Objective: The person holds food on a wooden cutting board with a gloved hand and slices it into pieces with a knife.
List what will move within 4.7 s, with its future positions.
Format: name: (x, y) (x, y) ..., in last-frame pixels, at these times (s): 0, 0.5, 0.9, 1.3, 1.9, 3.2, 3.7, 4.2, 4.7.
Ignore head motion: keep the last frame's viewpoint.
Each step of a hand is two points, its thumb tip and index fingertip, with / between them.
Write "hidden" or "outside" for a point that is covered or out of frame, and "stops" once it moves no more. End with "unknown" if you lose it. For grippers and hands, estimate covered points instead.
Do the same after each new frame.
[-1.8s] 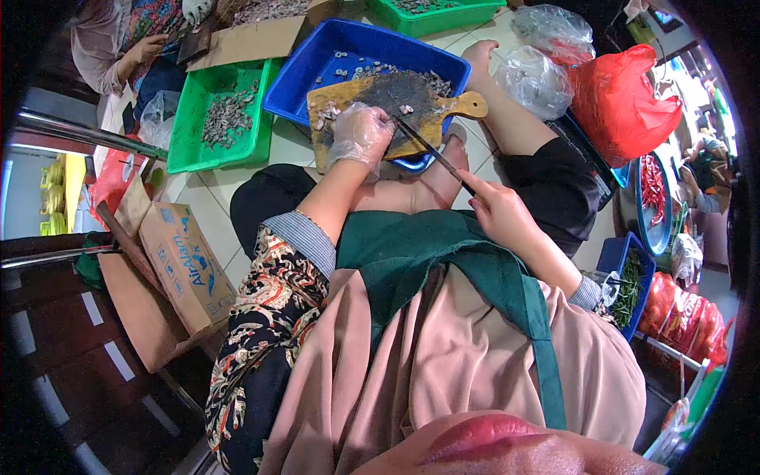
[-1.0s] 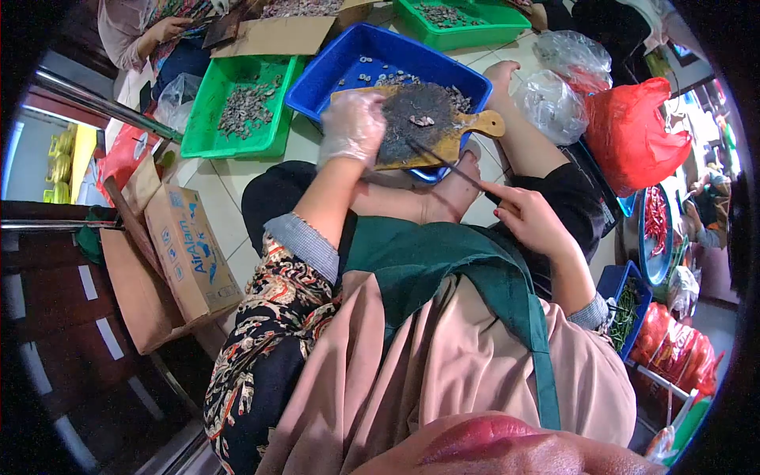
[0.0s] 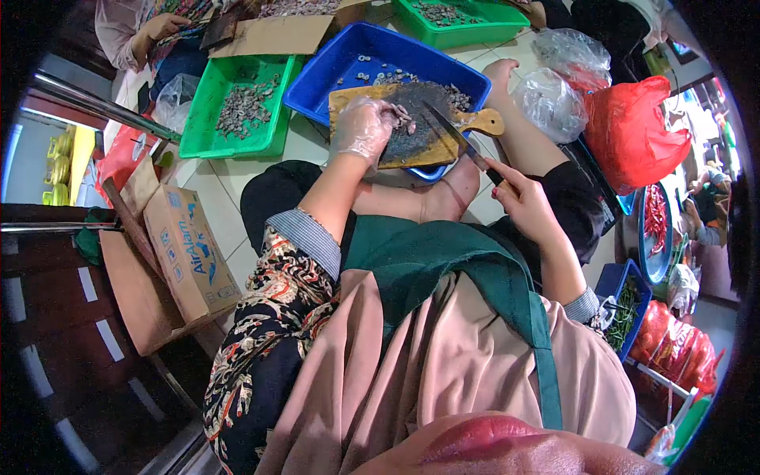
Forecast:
long kitchen knife: (465, 145) (458, 158) (457, 166) (457, 164) (455, 165) (471, 156) (476, 153) (471, 152) (501, 132)
bunch of small greyish squid pieces: (400, 118) (408, 121) (408, 123) (408, 122) (409, 124) (408, 122) (415, 114) (422, 105) (437, 116)
left hand: (392, 115)/(389, 111) (421, 132)/(413, 129) (413, 130)/(410, 127) (413, 131)/(409, 129) (416, 133)/(411, 126) (414, 130)/(406, 131) (422, 121)/(416, 112) (427, 111)/(420, 109) (444, 125)/(438, 122)
right hand: (498, 194)/(487, 160) (492, 210)/(484, 178) (490, 217)/(479, 185) (489, 211)/(479, 177) (486, 214)/(475, 179) (497, 205)/(490, 174) (499, 203)/(494, 170) (495, 198)/(489, 166) (510, 188)/(513, 157)

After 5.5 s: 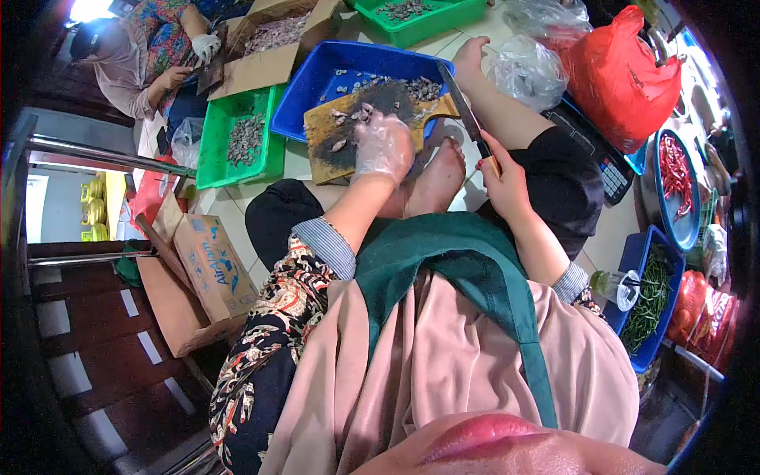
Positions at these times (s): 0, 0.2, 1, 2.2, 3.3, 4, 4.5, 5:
long kitchen knife: (468, 118) (459, 111) (465, 125) (418, 142) (442, 149) (426, 153) (419, 167) (417, 171)
left hand: (402, 140)/(398, 138) (407, 154)/(404, 147) (392, 151)/(384, 139) (368, 126)/(365, 119) (385, 139)/(379, 137) (373, 138)/(370, 142) (382, 136)/(374, 138) (378, 137)/(373, 137)
right hand: (482, 164)/(482, 135) (480, 164)/(478, 135) (484, 167)/(482, 137) (463, 185)/(446, 149) (460, 191)/(458, 166) (445, 196)/(442, 158) (451, 208)/(438, 179) (452, 214)/(437, 184)

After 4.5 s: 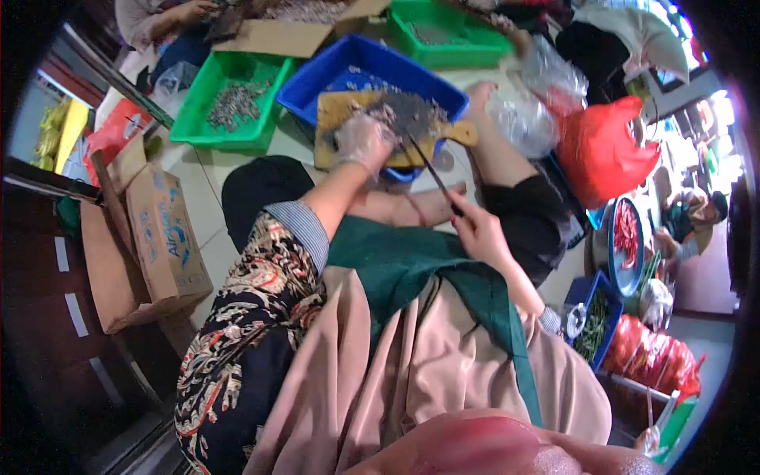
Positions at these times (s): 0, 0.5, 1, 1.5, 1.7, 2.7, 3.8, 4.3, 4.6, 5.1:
long kitchen knife: (436, 178) (432, 181) (428, 181) (422, 172) (432, 181) (441, 132) (425, 161) (435, 159) (424, 164) (425, 159)
bunch of small greyish squid pieces: (385, 114) (385, 114) (385, 114) (385, 114) (385, 114) (388, 115) (385, 131) stops
left hand: (397, 140)/(387, 140) (392, 140)/(386, 138) (392, 139)/(387, 137) (388, 140)/(387, 139) (389, 139)/(387, 140) (388, 120)/(392, 105) (386, 130)/(382, 125) stops
right hand: (456, 222)/(451, 193) (455, 227)/(448, 197) (450, 225)/(443, 198) (442, 210)/(438, 181) (458, 217)/(449, 191) (464, 170)/(457, 142) (453, 202)/(444, 172) (459, 208)/(452, 178) (455, 213)/(446, 182) (451, 203)/(444, 171)

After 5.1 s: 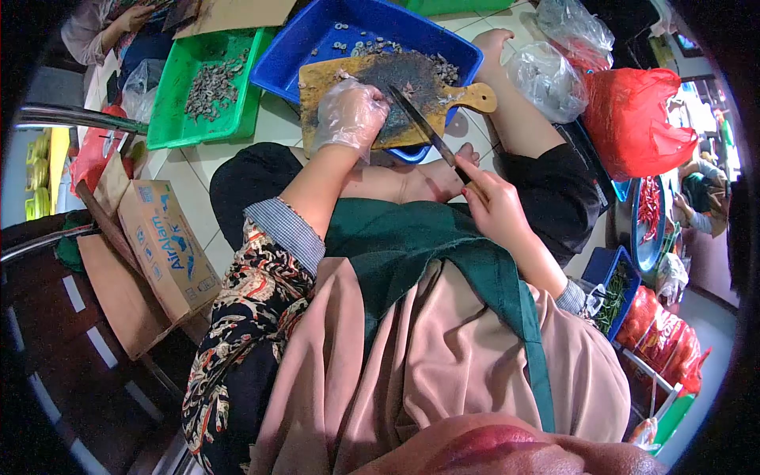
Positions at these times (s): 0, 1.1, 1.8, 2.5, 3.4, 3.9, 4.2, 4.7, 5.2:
long kitchen knife: (435, 140) (447, 131) (433, 143) (437, 130) (437, 138) (428, 143) (428, 141) (437, 122) (452, 113)
bunch of small greyish squid pieces: (381, 102) (363, 94) (377, 97) (374, 94) (381, 97) (378, 99) (379, 99) (379, 97) (346, 79)
left hand: (383, 104)/(378, 100) (363, 95)/(363, 82) (378, 96)/(371, 95) (369, 94)/(368, 90) (381, 97)/(377, 95) (375, 96)/(374, 95) (375, 96)/(373, 95) (374, 96)/(373, 96) (318, 79)/(314, 74)
right hand: (467, 192)/(458, 155) (483, 186)/(471, 151) (471, 196)/(458, 163) (470, 181)/(457, 145) (473, 191)/(461, 155) (466, 196)/(453, 160) (465, 195)/(453, 159) (465, 175)/(455, 140) (484, 163)/(470, 128)

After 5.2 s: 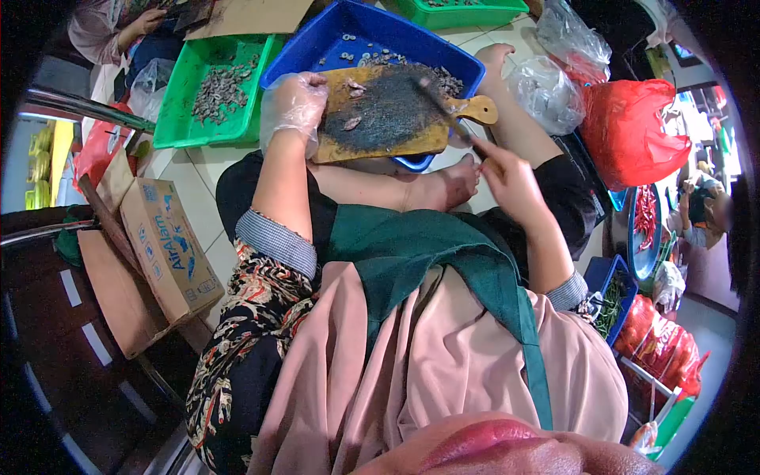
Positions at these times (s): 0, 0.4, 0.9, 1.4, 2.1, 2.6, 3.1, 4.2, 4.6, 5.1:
long kitchen knife: (456, 123) (457, 116) (433, 140) (433, 136) (422, 142) (422, 143) (415, 139) (437, 123) (461, 105) (428, 140)
bunch of small greyish squid pieces: (354, 88) (362, 90) (382, 102) (378, 101) (373, 103) (373, 103) (372, 103) hidden hidden (382, 104)
left hand: (327, 87)/(324, 82) (360, 95)/(355, 85) (380, 109)/(375, 99) (376, 106)/(368, 102) (372, 105)/(369, 99) (376, 106)/(368, 101) (376, 107)/(369, 103) (351, 128)/(348, 122) (355, 126)/(344, 123) (382, 107)/(375, 105)
right hand: (486, 171)/(473, 138) (485, 165)/(479, 131) (465, 188)/(454, 153) (463, 187)/(455, 150) (456, 192)/(443, 156) (457, 192)/(442, 156) (447, 184)/(434, 150) (476, 176)/(461, 139) (489, 153)/(481, 124) (465, 191)/(452, 156)

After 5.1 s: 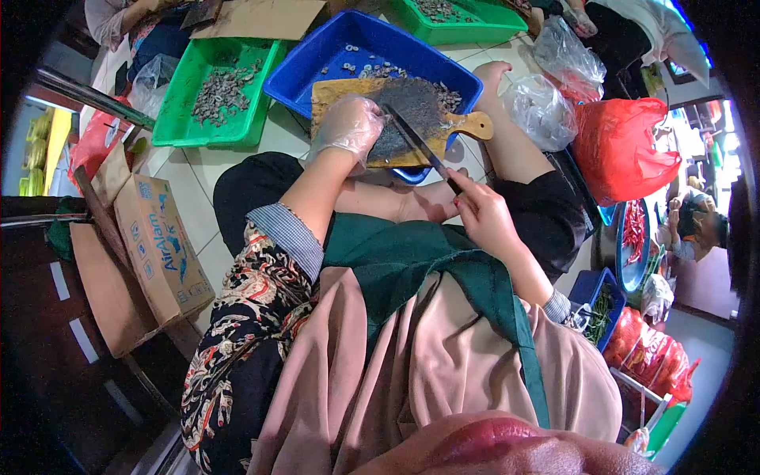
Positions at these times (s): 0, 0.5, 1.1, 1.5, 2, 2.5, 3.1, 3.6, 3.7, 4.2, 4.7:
long kitchen knife: (426, 152) (419, 151) (419, 153) (418, 150) (419, 148) (440, 140) (419, 159) (415, 151) (421, 150) (421, 156) (434, 148)
left hand: (383, 118)/(376, 116) (377, 118)/(378, 116) (376, 119)/(376, 116) (375, 121)/(376, 116) (374, 121)/(374, 114) (374, 120)/(373, 116) (377, 121)/(374, 117) (376, 125)/(373, 118) (376, 124)/(371, 119) (375, 123)/(369, 122) (353, 120)/(351, 120)

